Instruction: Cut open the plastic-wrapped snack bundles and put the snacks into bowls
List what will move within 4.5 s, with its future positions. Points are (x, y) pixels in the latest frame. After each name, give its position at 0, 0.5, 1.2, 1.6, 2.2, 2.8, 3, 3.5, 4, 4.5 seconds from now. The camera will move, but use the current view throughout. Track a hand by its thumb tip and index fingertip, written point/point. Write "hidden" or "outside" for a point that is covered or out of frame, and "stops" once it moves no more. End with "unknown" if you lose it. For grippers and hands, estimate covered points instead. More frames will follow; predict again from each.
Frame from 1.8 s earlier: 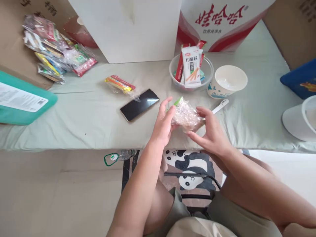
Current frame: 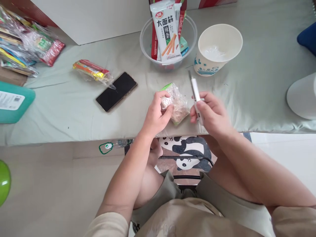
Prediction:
clear plastic wrap: (175, 104) (173, 102) (154, 90) (152, 97) (178, 119) (180, 91) (176, 94) (184, 102) (183, 101) (163, 110)
white utility knife: (196, 95) (182, 102) (176, 108) (197, 100) (211, 91) stops
green-edged cracker packet: (175, 104) (172, 101) (153, 90) (154, 99) (175, 120) (177, 110) (175, 107) (178, 105) (184, 107) (181, 106)
left hand: (172, 106)/(172, 100) (180, 115)/(175, 111) (160, 101)/(151, 98) (148, 98)/(130, 80) (170, 107)/(178, 93) (172, 107)/(177, 103) (170, 103)/(173, 100) (173, 102)/(169, 91) (178, 106)/(172, 111) (140, 108)/(143, 107)
right hand: (193, 99)/(194, 100) (181, 107)/(187, 106) (176, 117)/(184, 114) (196, 106)/(200, 102) (191, 108)/(190, 111) (184, 119)/(184, 104) (187, 117)/(181, 115) (197, 106)/(194, 109) (186, 123)/(159, 120) (176, 115)/(167, 115)

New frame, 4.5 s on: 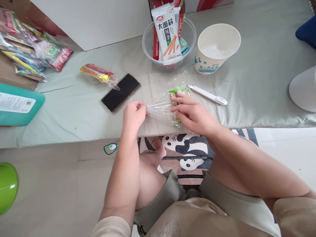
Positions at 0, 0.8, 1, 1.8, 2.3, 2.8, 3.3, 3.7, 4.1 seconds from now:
clear plastic wrap: (165, 107) (169, 112) (173, 117) (178, 107) (171, 103) (165, 107) (167, 109) stops
green-edged cracker packet: (183, 103) (187, 104) (187, 104) (186, 94) (187, 96) (187, 96) (185, 100) (184, 99) (192, 94)
green-edged cracker packet with dark stripe: (174, 103) (177, 101) (177, 101) (177, 101) (177, 101) (177, 101) (174, 101) (178, 98) (189, 94)
left hand: (143, 107)/(146, 106) (157, 121)/(147, 131) (165, 113)/(163, 118) (165, 102)/(170, 85) (143, 86)/(147, 82) (144, 97)/(143, 84) (167, 101)/(166, 99) (174, 99)/(175, 97) (171, 111)/(171, 102)
right hand: (178, 112)/(170, 112) (189, 109)/(180, 103) (194, 103)/(191, 105) (193, 101)/(184, 100) (205, 93)/(202, 75) (206, 117)/(190, 115) (183, 107)/(182, 98) (173, 114)/(179, 93) (193, 108)/(183, 95)

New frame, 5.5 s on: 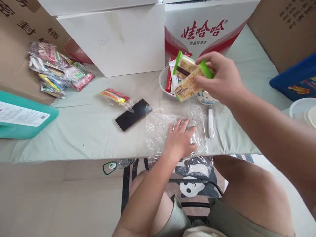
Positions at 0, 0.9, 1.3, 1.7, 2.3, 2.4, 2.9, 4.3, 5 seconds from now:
clear plastic wrap: (175, 132) (175, 132) (175, 132) (175, 132) (175, 132) (175, 132) (175, 132) (177, 138) (187, 127)
green-edged cracker packet: (194, 82) (172, 82) (172, 82) (172, 82) (170, 85) (173, 87) (175, 73) (172, 83) (172, 83)
green-edged cracker packet with dark stripe: (185, 67) (203, 59) (195, 74) (189, 77) (193, 77) (193, 77) (197, 77) stops
right hand: (195, 82)/(194, 67) (208, 64)/(205, 56) (199, 73)/(192, 73) (188, 80)/(185, 79) (166, 84)/(165, 84) (171, 87)/(168, 84) (172, 76)/(178, 76) (203, 120)/(197, 111) (223, 120)/(217, 110)

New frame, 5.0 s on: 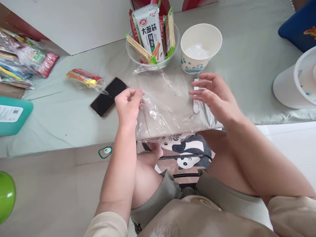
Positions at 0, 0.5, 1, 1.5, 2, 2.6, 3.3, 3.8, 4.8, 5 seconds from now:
clear plastic wrap: (170, 105) (161, 100) (173, 99) (173, 103) (170, 104) (175, 107) (167, 109) (163, 95) (167, 121) (172, 139)
left hand: (140, 91)/(141, 95) (129, 90)/(131, 94) (134, 96)/(133, 99) (138, 98)/(135, 100) (138, 100)/(135, 103) (143, 101)/(138, 98) (146, 88)/(138, 82) (106, 77)/(112, 79) (132, 104)/(122, 103) (137, 115)/(125, 113)
right hand: (199, 91)/(197, 79) (194, 94)/(195, 92) (210, 65)/(213, 71) (205, 75)/(208, 77) (202, 80)/(208, 74) (209, 76)/(221, 69) (210, 107)/(215, 101) (201, 97)/(205, 93) (206, 98)/(206, 98) (210, 108)/(212, 108)

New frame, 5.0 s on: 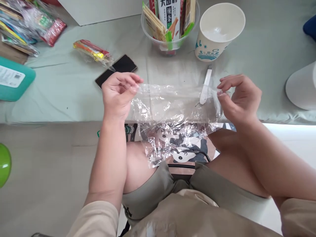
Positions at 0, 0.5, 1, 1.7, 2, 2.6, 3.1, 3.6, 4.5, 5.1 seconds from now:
clear plastic wrap: (175, 120) (177, 104) (177, 93) (157, 101) (150, 103) (151, 108) (149, 112) (159, 107) (176, 126) (174, 117)
left hand: (144, 86)/(132, 84) (153, 75)/(147, 72) (151, 73)/(141, 74) (140, 85)/(124, 85) (130, 91)/(115, 87) (119, 115)/(117, 116) (119, 125)/(122, 118) (145, 117)/(151, 119) (164, 112)/(165, 105) (161, 103)/(166, 106)
right hand: (218, 94)/(221, 93) (217, 67)/(222, 64) (215, 68)/(221, 67) (196, 111)/(198, 110) (191, 112)/(191, 113) (187, 112)/(186, 114) (180, 120)/(185, 114) (184, 111)/(184, 113) (185, 112)/(181, 94) (180, 109)/(178, 95)

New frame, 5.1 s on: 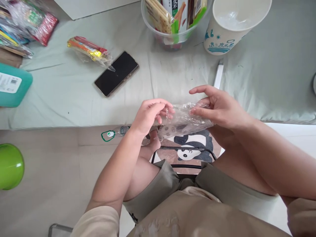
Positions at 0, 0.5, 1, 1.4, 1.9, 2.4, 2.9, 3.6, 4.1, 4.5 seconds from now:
clear plastic wrap: (183, 121) (188, 121) (190, 124) (185, 123) (187, 127) (185, 131) (180, 117) (186, 109) (183, 112) (180, 115)
left hand: (168, 106)/(173, 109) (184, 123)/(178, 116) (183, 117)/(183, 125) (175, 102)/(177, 107) (183, 123)/(187, 117) (189, 124)/(183, 123) (177, 95)/(175, 107) (179, 95)/(171, 104) (169, 89)/(168, 106) (167, 88)/(166, 105)
right hand: (189, 112)/(187, 97) (189, 119)/(183, 101) (188, 114)/(191, 115) (189, 114)/(192, 114) (191, 117)/(193, 118) (187, 122)/(191, 121) (190, 105)/(195, 106) (193, 104)/(200, 82) (192, 106)/(193, 92) (197, 106)/(202, 111)

